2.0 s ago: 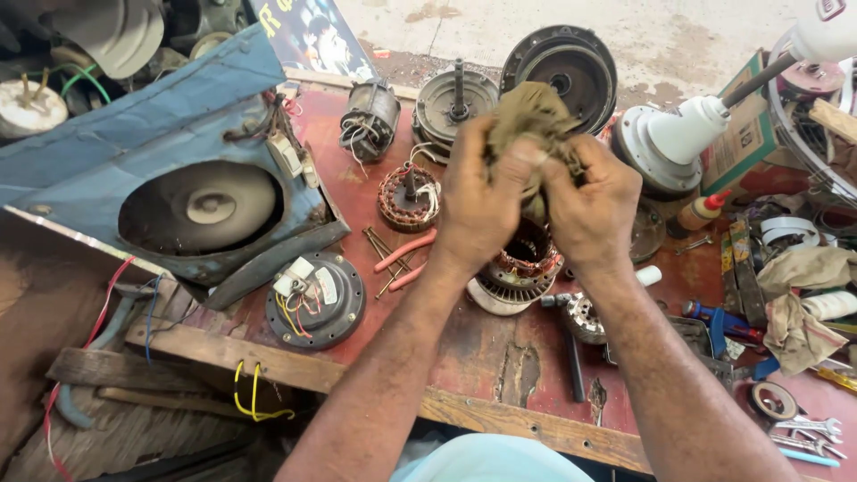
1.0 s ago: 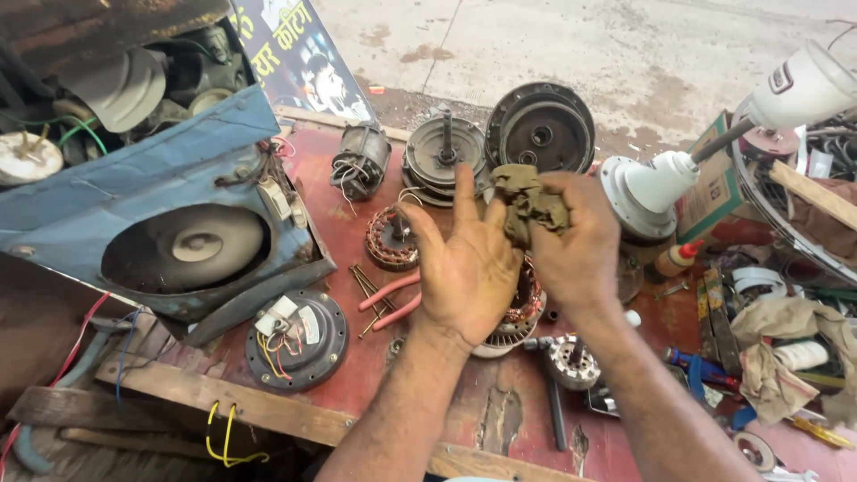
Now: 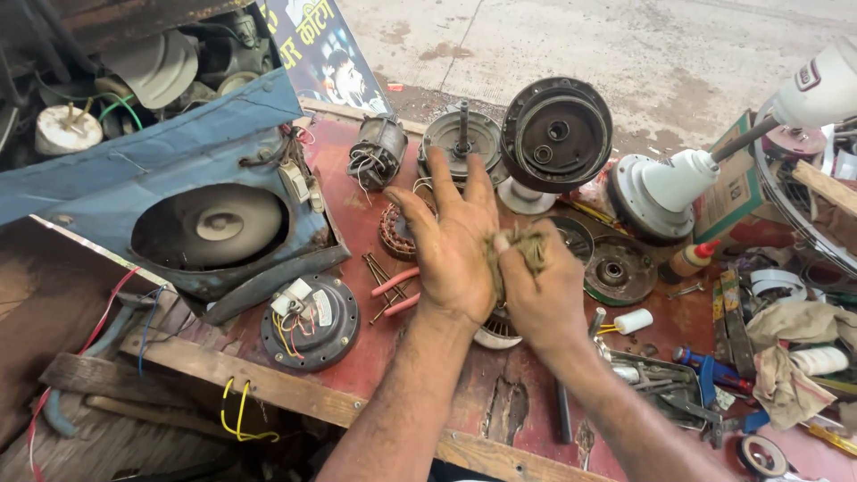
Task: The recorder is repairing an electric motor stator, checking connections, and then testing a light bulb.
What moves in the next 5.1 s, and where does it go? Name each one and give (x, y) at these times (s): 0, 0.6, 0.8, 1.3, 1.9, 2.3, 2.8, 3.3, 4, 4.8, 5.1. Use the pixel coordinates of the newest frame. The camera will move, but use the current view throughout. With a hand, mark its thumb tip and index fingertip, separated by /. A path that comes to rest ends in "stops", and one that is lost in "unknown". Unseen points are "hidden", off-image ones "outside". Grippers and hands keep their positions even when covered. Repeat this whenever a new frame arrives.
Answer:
olive-brown cloth rag: (520, 256) (495, 212) (558, 302) (423, 221) (399, 257) stops
metal rotor with shaft: (599, 348) (599, 348) (599, 348) (599, 348) (599, 348) (603, 333) (640, 251) (626, 249) (621, 234) stops
copper-wound stator with red and blue leads: (499, 308) (499, 308) (499, 308) (499, 308) (499, 308) (549, 261) (542, 258) (541, 257) (530, 260) (535, 243) (532, 238)
left hand: (388, 197)/(447, 143) (497, 206)/(495, 196) (548, 264)/(549, 257) (420, 204)/(409, 191) (517, 238)/(491, 225) (520, 247)/(505, 231) (518, 245)/(503, 230) (519, 245)/(503, 231) (498, 245)/(494, 234) (484, 211)/(519, 224) (484, 211)/(518, 224)
right hand: (505, 237)/(520, 251) (536, 267)/(522, 205) (610, 190)/(561, 159) (523, 332)/(504, 284) (608, 333)/(611, 308) (616, 308)/(622, 319) (664, 215)/(675, 224) (648, 212)/(655, 227) (562, 252)/(548, 246) (596, 227)/(539, 225) (599, 230)/(541, 228)

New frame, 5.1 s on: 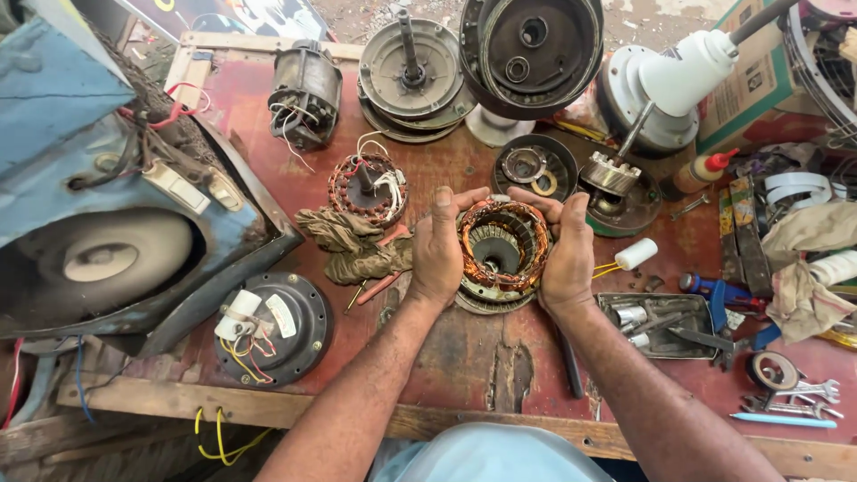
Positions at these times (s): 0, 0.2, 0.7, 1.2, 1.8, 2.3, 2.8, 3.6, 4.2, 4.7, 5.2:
copper-wound stator with red and blue leads: (503, 245) (502, 248) (503, 251) (508, 252) (503, 252) (506, 244) (557, 161) (543, 103) (543, 98) (559, 139) (555, 134)
left hand: (439, 193)/(486, 193) (440, 198)/(484, 196) (436, 196)/(484, 195) (447, 194)/(489, 195) (443, 197)/(486, 196) (458, 207)/(471, 214) (446, 130)/(484, 118) (412, 139)/(477, 85) (443, 106)/(453, 75) (463, 120)/(516, 118) (435, 121)/(503, 133)
right hand: (590, 196)/(516, 195) (588, 196)/(515, 197) (579, 193)/(514, 196) (587, 198)/(522, 197) (587, 204)/(525, 199) (562, 234)/(543, 232) (678, 133)/(630, 115) (626, 165)/(662, 5) (655, 84)/(628, 57) (664, 84)/(640, 141) (591, 135)/(596, 93)

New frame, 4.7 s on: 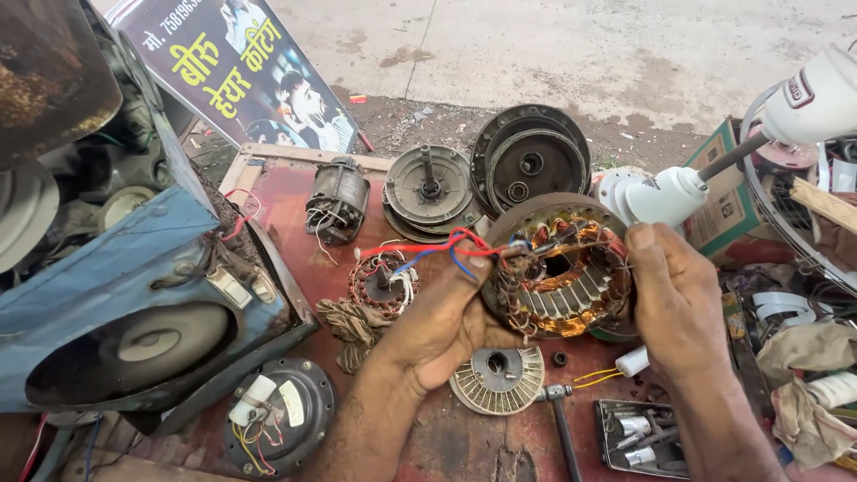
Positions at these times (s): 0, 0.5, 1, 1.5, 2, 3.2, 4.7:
copper-wound stator with red and blue leads: (558, 268) (555, 263) (518, 290) (525, 294) (548, 281) (560, 276) (560, 195)
left hand: (479, 251)/(522, 246) (456, 248)/(511, 257) (446, 229)/(475, 244) (452, 235)/(475, 235) (451, 208)/(505, 214) (526, 199)/(528, 202) (499, 49)/(509, 103)
right hand: (643, 233)/(627, 272) (585, 267)/(590, 229) (554, 284)/(553, 241) (605, 263)/(597, 245) (704, 242)/(587, 202) (666, 229)/(570, 199) (652, 131)/(590, 109)

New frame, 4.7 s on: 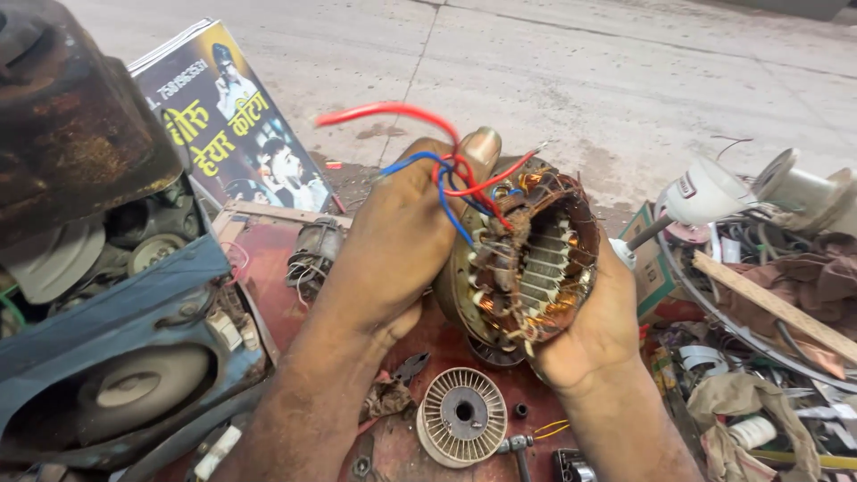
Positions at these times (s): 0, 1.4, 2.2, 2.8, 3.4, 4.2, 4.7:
copper-wound stator with red and blue leads: (522, 258) (528, 305) (505, 293) (513, 313) (519, 317) (510, 275) (409, 260)
left hand: (477, 157)/(483, 192) (429, 203)/(481, 198) (408, 200)/(480, 192) (443, 234)/(518, 226) (436, 245)/(507, 238) (486, 331)/(429, 217) (290, 220)/(397, 202)
right hand: (586, 212)/(540, 194) (649, 247)/(584, 214) (559, 357)/(542, 250) (513, 396)/(596, 258) (525, 393)/(603, 261) (614, 312)/(565, 258) (531, 325)/(520, 292)

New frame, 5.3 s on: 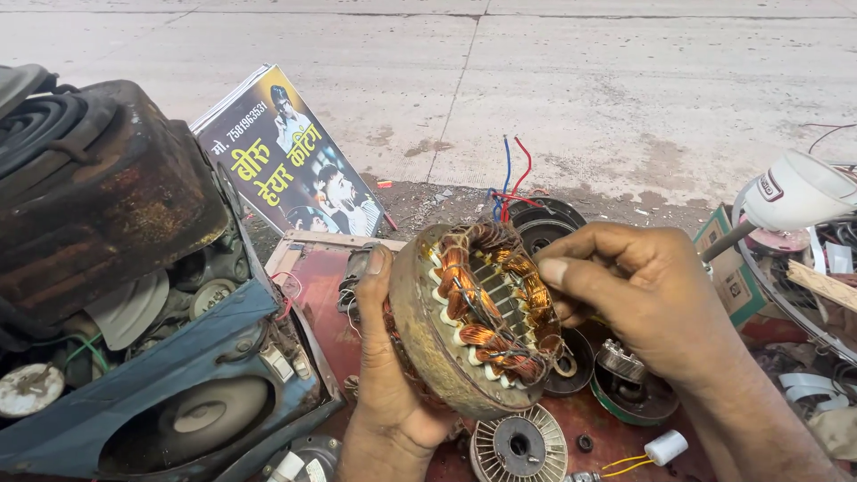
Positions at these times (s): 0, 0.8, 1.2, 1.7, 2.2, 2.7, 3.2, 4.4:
copper-wound stator with red and blue leads: (475, 319) (479, 328) (483, 328) (501, 355) (488, 346) (488, 353) stops
left hand: (364, 259)/(466, 247) (373, 261)/(467, 252) (369, 267)/(457, 253) (388, 272)/(484, 269) (375, 267)/(478, 258) (382, 273)/(480, 253) (405, 282)/(487, 259) (387, 277)/(481, 254)
right hand: (558, 267)/(539, 266) (571, 280)/(553, 273) (598, 323)/(561, 304) (583, 337)/(561, 314) (599, 311)/(588, 279) (581, 322)/(568, 283) (574, 335)/(571, 282) (573, 337)/(563, 285)

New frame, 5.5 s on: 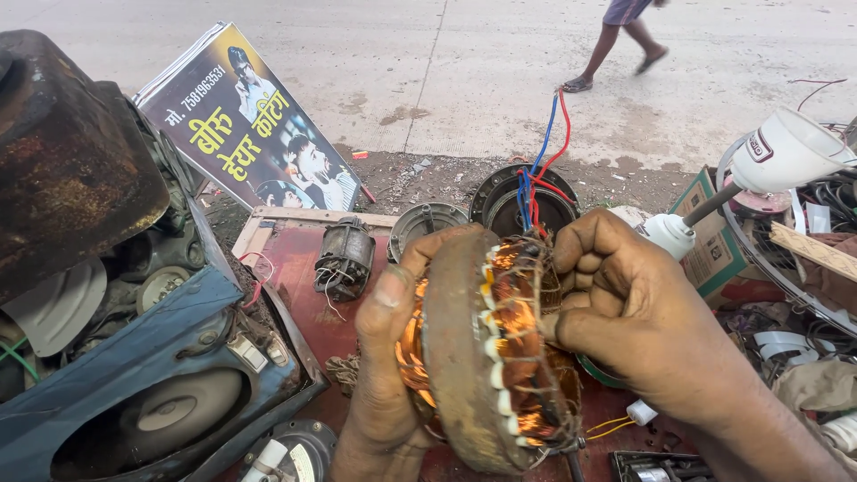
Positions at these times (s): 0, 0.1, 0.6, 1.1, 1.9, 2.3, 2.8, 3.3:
copper-wound stator with red and blue leads: (489, 351) (484, 348) (489, 348) (480, 336) (491, 335) (499, 333) (493, 314) (528, 351)
left hand: (383, 273)/(473, 243) (376, 267)/(471, 241) (381, 269)/(474, 239) (360, 257)/(463, 240) (390, 255)/(483, 243) (387, 252)/(485, 242) (391, 267)/(487, 247) (445, 271)/(537, 283)
right hand: (551, 318)/(552, 271) (555, 321)/(552, 270) (568, 313)/(559, 268) (593, 304)/(570, 265) (565, 316)/(558, 268) (574, 305)/(564, 263) (605, 345)/(585, 252) (564, 461)/(578, 373)

